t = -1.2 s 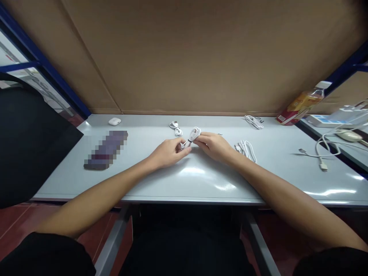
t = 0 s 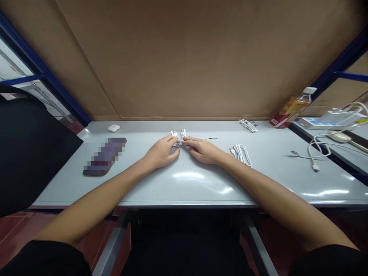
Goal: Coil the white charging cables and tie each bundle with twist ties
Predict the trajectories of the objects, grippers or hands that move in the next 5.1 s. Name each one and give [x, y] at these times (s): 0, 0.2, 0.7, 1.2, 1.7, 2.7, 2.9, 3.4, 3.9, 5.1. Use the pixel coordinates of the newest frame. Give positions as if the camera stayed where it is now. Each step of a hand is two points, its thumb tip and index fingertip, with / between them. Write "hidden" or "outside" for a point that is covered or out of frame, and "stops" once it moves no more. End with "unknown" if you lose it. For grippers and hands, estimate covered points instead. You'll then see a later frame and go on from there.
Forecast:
white charging cable: [241, 155] [241, 155] [237, 159] [194, 162] [191, 162] [190, 158] [194, 157] [205, 146] [209, 148] [189, 155]
left hand: [179, 150]/[181, 144] [184, 155]/[187, 145] [183, 152]/[185, 145] [188, 160]/[192, 155] [190, 161]/[191, 150] [188, 158]/[187, 155] [188, 162]/[187, 159] [177, 148]/[175, 151] [145, 109]/[140, 133] [189, 161]/[183, 161]
right hand: [190, 150]/[179, 144] [196, 142]/[189, 136] [224, 152]/[224, 146] [202, 154]/[197, 150] [196, 159]/[190, 151] [190, 156]/[190, 143] [194, 153]/[192, 141] [215, 137]/[205, 135] [223, 139]/[213, 135] [193, 144]/[190, 144]

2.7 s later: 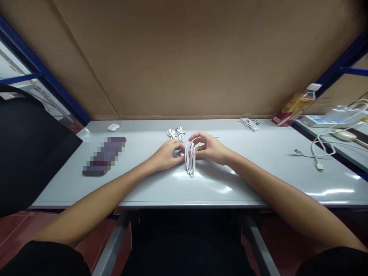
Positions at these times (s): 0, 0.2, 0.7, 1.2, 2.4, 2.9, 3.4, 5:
white charging cable: [190, 158] [195, 156] [206, 146] [210, 147] [189, 155] [184, 151] [189, 153] [202, 130]
left hand: [189, 158]/[187, 154] [189, 161]/[188, 158] [177, 148]/[176, 150] [144, 108]/[139, 133] [190, 160]/[184, 161] [185, 144]/[177, 152] [184, 157]/[180, 155] [157, 142]/[144, 142]
right hand: [190, 156]/[190, 142] [194, 152]/[192, 140] [216, 136]/[205, 133] [224, 138]/[214, 133] [193, 144]/[190, 143] [187, 148]/[192, 154] [193, 138]/[193, 142] unknown

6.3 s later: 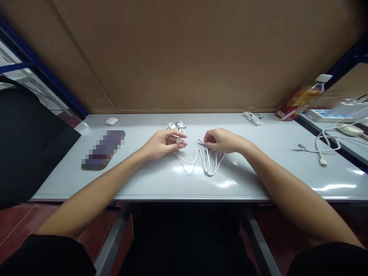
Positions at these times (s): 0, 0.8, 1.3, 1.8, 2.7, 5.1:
white charging cable: [205, 159] [197, 158] [194, 161] [191, 158] [188, 162] [188, 155]
left hand: [185, 147]/[186, 139] [189, 162]/[185, 155] [185, 150]/[190, 151] [182, 132]/[187, 135] [189, 145]/[190, 146] [161, 141]/[165, 141]
right hand: [207, 147]/[208, 146] [194, 142]/[195, 142] [193, 143]/[196, 143] [193, 137]/[193, 138] [192, 142]/[190, 146] [222, 137]/[214, 128]

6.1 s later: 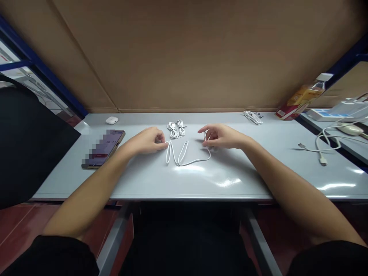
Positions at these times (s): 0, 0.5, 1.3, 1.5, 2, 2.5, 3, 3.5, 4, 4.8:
white charging cable: [184, 153] [185, 154] [185, 155] [186, 155] [180, 158] [186, 153] [187, 150] [186, 145] [184, 139] [189, 154]
left hand: [169, 145]/[163, 145] [185, 156]/[184, 142] [179, 155]/[177, 152] [182, 151]/[180, 149] [189, 151]/[188, 143] [189, 158]/[188, 143] [187, 151]/[184, 150] [185, 145]/[187, 135] [188, 137]/[195, 140] [194, 157]/[189, 167]
right hand: [203, 146]/[198, 135] [198, 143]/[193, 145] [190, 149]/[197, 152] [198, 152]/[193, 147] [186, 159]/[189, 150] [188, 157]/[187, 157] [192, 153]/[186, 150] [192, 149]/[194, 150] [187, 150]/[186, 148] [186, 154]/[187, 153]

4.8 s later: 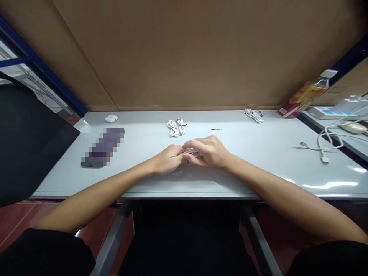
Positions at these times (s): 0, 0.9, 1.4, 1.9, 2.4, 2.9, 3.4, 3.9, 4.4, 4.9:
white charging cable: [189, 153] [193, 143] [184, 136] [179, 130] [185, 133] [193, 145] [192, 144] [189, 139] [186, 134] [187, 133]
black twist tie: [214, 130] hidden hidden [211, 130] [181, 137] [183, 139] hidden hidden hidden hidden
left hand: [193, 156]/[188, 165] [194, 149]/[190, 154] [184, 139]/[176, 148] [179, 132]/[171, 143] [184, 134]/[181, 147] [192, 145]/[178, 157] [193, 145]/[183, 155] [186, 136]/[181, 157] [185, 133]/[184, 144] [188, 137]/[187, 144]
right hand: [186, 153]/[187, 151] [195, 134]/[204, 142] [203, 123]/[207, 130] [212, 130]/[216, 132] [184, 138]/[187, 143] [185, 157]/[181, 138] [188, 152]/[186, 144] [185, 144]/[188, 147] [187, 140]/[188, 144] [189, 138]/[191, 144]

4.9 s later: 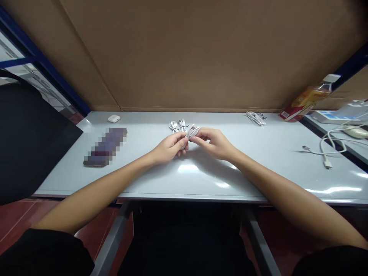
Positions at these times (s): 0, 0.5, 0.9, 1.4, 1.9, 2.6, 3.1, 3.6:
white charging cable: [190, 135] [190, 137] [189, 130] [192, 132] [187, 137] [189, 135] [188, 138] [201, 145]
black twist tie: hidden hidden hidden hidden [190, 138] [190, 138] [190, 139] [200, 144]
left hand: [190, 139]/[189, 145] [193, 142]/[188, 149] [189, 135]/[188, 140] [191, 137]/[190, 138] [191, 136]/[191, 134] [191, 138]/[190, 125] [192, 139]/[188, 125] [185, 142]/[188, 135]
right hand: [191, 139]/[193, 145] [190, 139]/[199, 140] [190, 138]/[190, 149] [192, 139]/[192, 145] [194, 137]/[192, 142] [192, 139]/[192, 142] [194, 140]/[193, 144] [205, 146]/[205, 146]

